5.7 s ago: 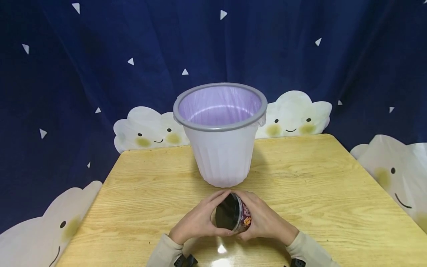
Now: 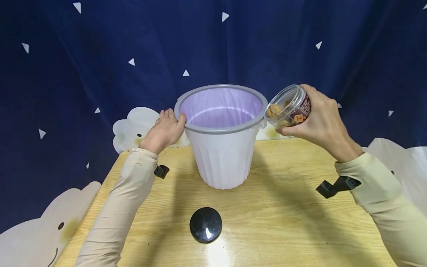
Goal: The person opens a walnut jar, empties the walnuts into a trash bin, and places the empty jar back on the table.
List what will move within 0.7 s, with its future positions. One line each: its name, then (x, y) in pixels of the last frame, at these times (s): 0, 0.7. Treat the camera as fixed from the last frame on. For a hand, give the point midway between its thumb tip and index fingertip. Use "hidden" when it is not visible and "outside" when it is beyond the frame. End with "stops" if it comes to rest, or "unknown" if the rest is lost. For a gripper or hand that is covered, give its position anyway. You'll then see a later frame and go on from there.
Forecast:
clear plastic walnut jar with maroon label: (289, 107) (282, 94)
right hand: (289, 110) (284, 98)

